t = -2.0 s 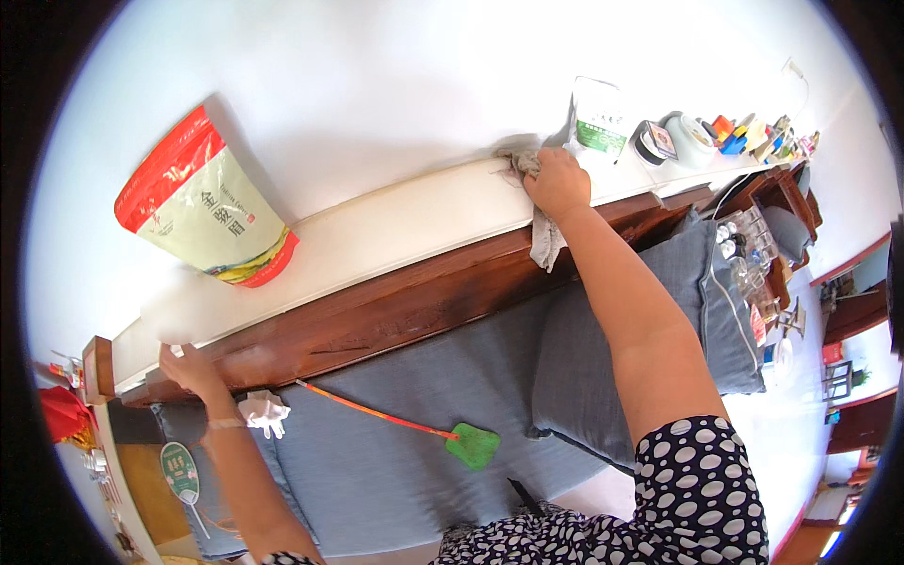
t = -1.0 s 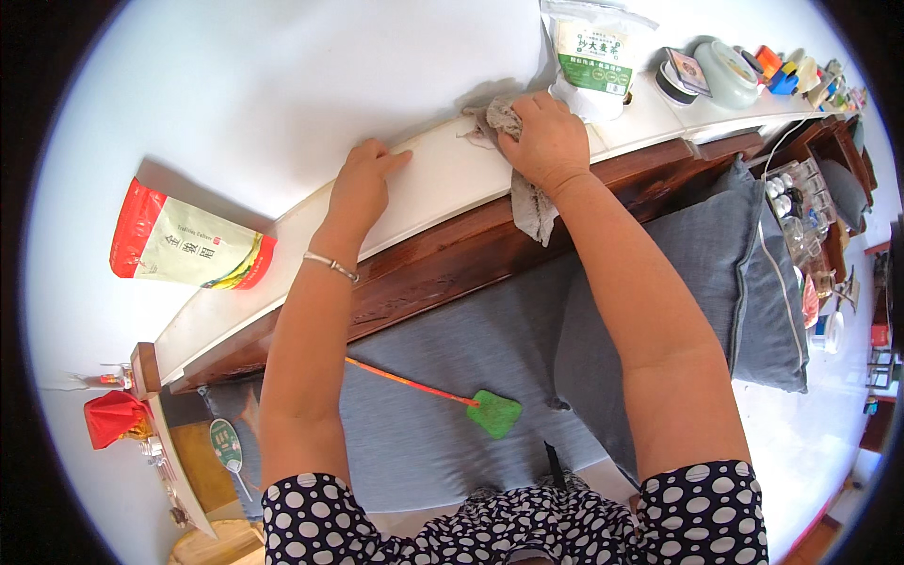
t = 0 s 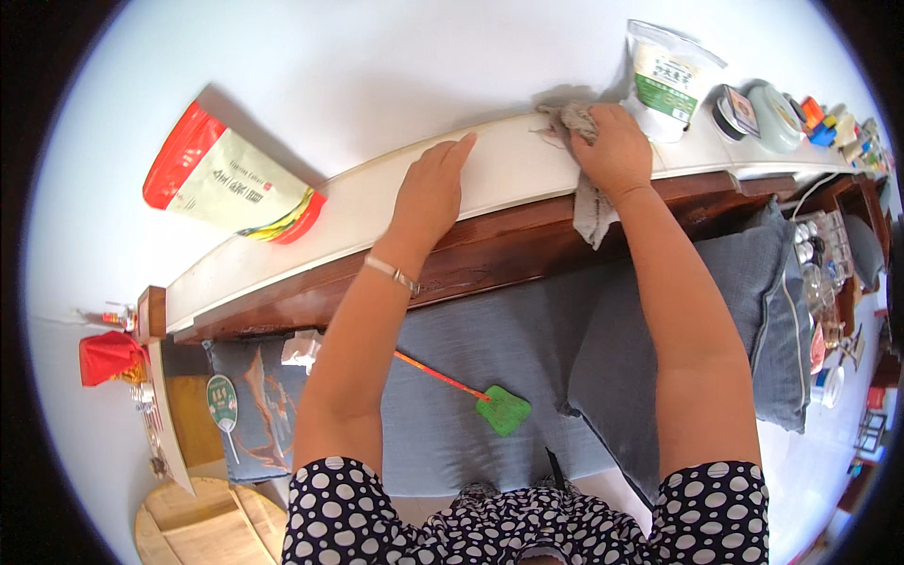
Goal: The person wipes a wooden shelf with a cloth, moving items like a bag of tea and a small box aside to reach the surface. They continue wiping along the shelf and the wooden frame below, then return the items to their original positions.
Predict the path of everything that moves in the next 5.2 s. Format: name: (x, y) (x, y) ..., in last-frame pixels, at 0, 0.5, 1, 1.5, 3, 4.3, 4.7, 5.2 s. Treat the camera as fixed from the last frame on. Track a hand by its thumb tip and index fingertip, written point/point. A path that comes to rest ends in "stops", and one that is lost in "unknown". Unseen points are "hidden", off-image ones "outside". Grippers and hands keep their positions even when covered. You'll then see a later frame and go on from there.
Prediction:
grey-brown cleaning cloth: (582, 167) (576, 164) (514, 186) (341, 239) (341, 242) (504, 195) (322, 242) (501, 157)
left hand: (444, 173)/(459, 144) (240, 252)/(228, 257) (252, 242)/(242, 241) (248, 242)/(240, 238) (255, 240)/(246, 238) stops
right hand: (575, 132)/(589, 115) (585, 124)/(601, 105) (525, 150)/(547, 129) (360, 206)/(372, 177) (387, 240)/(378, 203) (532, 212)/(545, 175) (369, 252)/(361, 236) (521, 161)/(554, 130)

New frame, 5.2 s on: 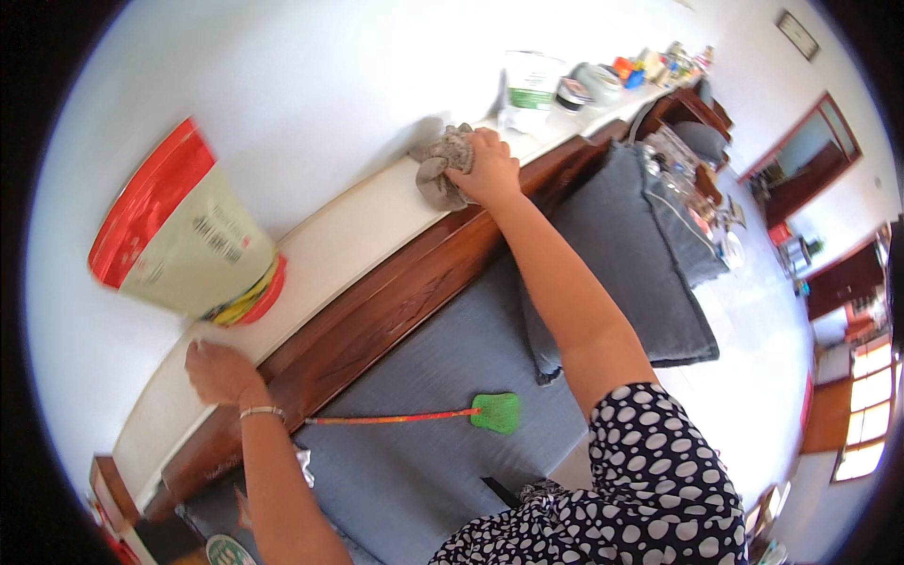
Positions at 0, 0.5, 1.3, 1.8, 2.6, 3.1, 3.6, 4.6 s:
grey-brown cleaning cloth: (444, 167) (367, 217) (342, 251) (342, 251) (342, 251) (342, 251) (263, 288) (255, 287)
red and cream tea pouch: (188, 237) (188, 237) (181, 245) (175, 181) (498, 85) stops
right hand: (445, 174)/(462, 143) (372, 226)/(380, 206) (241, 282)/(262, 204) (230, 238)/(244, 194) (492, 139)/(523, 110) (399, 232)/(413, 182) (268, 317)/(263, 310) (274, 288)/(271, 271)

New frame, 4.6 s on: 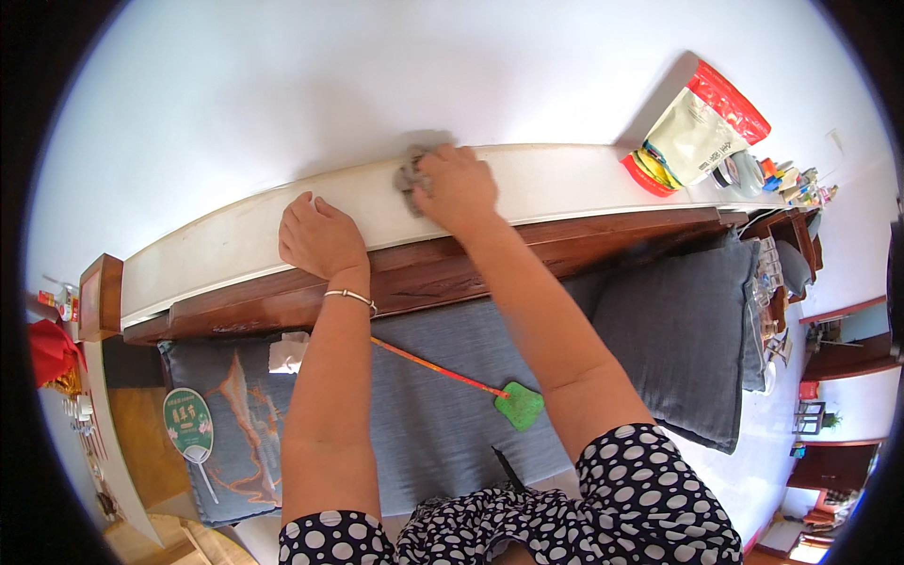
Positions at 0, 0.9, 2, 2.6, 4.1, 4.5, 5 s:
grey-brown cleaning cloth: (418, 178) (584, 163) (400, 191) (401, 194) (274, 220) (160, 280) (275, 224)
left hand: (318, 201)/(307, 195) (309, 204)/(301, 200) (253, 260)/(233, 253) (223, 311)/(180, 300) (236, 308)/(193, 295) (236, 309)/(193, 291) (226, 308)/(189, 295)
right hand: (423, 189)/(428, 173) (576, 168)/(589, 156) (418, 187)/(430, 160) (415, 187)/(429, 161) (300, 213)/(310, 195) (174, 281)/(172, 256) (309, 227)/(308, 199)

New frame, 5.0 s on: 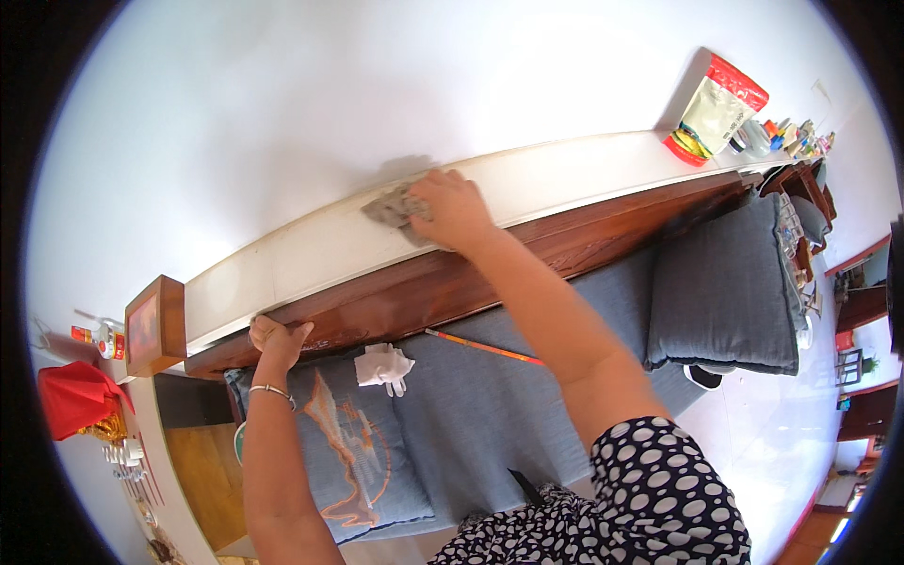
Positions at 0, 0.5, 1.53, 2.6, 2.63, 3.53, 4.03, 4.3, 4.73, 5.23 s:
grey-brown cleaning cloth: (401, 212) (595, 150) (383, 237) (259, 289) (246, 299) (386, 209) (384, 233) (399, 187) (407, 230) (383, 213)
left hand: (305, 325)/(262, 317) (305, 331)/(269, 325) (318, 322)/(264, 314) (328, 319)/(272, 311) (324, 321)/(269, 314) (328, 316)/(270, 310) (329, 315)/(270, 309) (327, 317)/(269, 312) (326, 317)/(268, 312) (315, 325)/(268, 315)
right hand: (420, 220)/(415, 194) (599, 154)/(609, 143) (401, 247)/(394, 224) (279, 299)/(270, 285) (270, 302)/(261, 288) (393, 149)/(409, 162) (417, 247)/(394, 220) (398, 153)/(403, 142) (428, 209)/(423, 175) (370, 275)/(359, 249)

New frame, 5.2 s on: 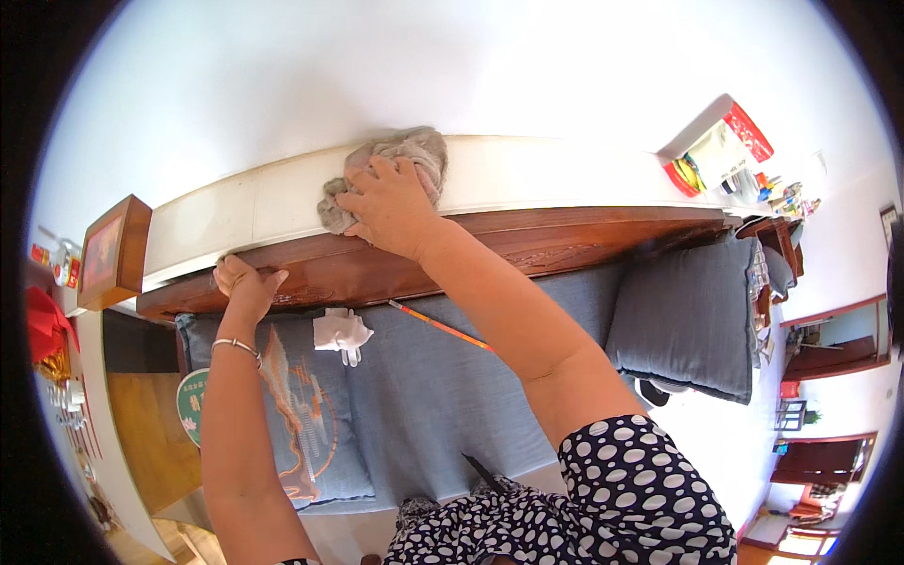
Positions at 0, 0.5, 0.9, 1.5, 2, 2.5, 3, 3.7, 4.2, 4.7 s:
grey-brown cleaning cloth: (388, 169) (623, 157) (589, 153) (226, 203) (461, 180) (502, 162) (244, 195) (634, 201) (581, 213) (337, 235)
left hand: (285, 276)/(236, 257) (269, 281)/(230, 265) (274, 280)/(236, 263) (286, 273)/(235, 253) (283, 279)/(232, 257) (284, 279)/(238, 261) (294, 278)/(238, 255) (270, 274)/(232, 267) (264, 270)/(230, 267) (283, 264)/(244, 258)
right hand: (361, 231)/(354, 201) (618, 156)/(628, 141) (584, 158)/(594, 155) (237, 223)/(240, 212) (480, 192)/(473, 170) (504, 177)/(509, 168) (247, 224)/(245, 213) (642, 197)/(651, 185) (577, 229)/(582, 219) (352, 270)/(346, 258)

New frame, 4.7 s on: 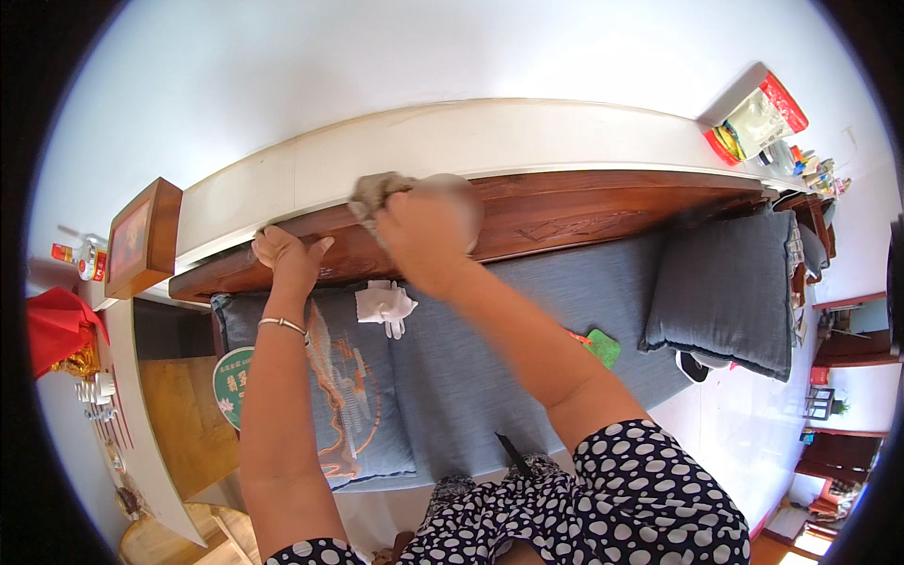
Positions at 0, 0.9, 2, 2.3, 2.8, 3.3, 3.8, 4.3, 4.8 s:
grey-brown cleaning cloth: (380, 201) (638, 188) (651, 169) (587, 167) (585, 167) (766, 197) (738, 189) (691, 175) (789, 255)
left hand: (320, 237)/(280, 234) (288, 250)/(253, 231) (257, 251)/(225, 234) (284, 246)/(243, 231) (475, 206)/(458, 184) (446, 207)/(434, 191) (437, 212)/(424, 200) (442, 203)/(430, 190) (474, 212)/(464, 186)
right hand: (396, 235)/(390, 224) (640, 204)/(646, 187) (638, 192)/(644, 176) (572, 195)/(577, 182) (579, 199)/(579, 187) (778, 194)/(780, 190) (740, 184)/(742, 178) (685, 187)/(684, 180) (801, 252)/(804, 236)

